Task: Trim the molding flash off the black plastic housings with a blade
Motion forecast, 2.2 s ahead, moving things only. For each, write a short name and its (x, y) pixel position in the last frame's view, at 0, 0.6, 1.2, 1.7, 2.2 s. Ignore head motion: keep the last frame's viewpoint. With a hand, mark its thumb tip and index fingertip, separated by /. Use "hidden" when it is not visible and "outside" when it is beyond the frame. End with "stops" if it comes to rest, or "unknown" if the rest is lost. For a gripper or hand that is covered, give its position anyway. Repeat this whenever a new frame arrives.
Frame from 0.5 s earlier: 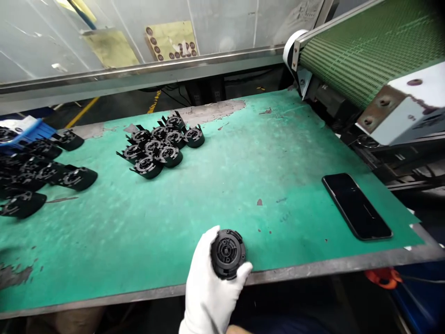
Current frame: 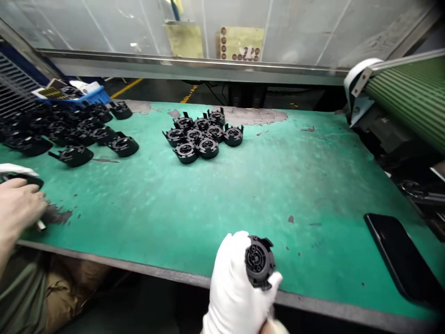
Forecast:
round black plastic housing: (258, 261) (224, 246) stops
small metal trimming blade: hidden (286, 256) (251, 250) (252, 243) (251, 240)
left hand: (270, 272)/(249, 238) (212, 257)/(211, 222) (237, 250)/(216, 223) stops

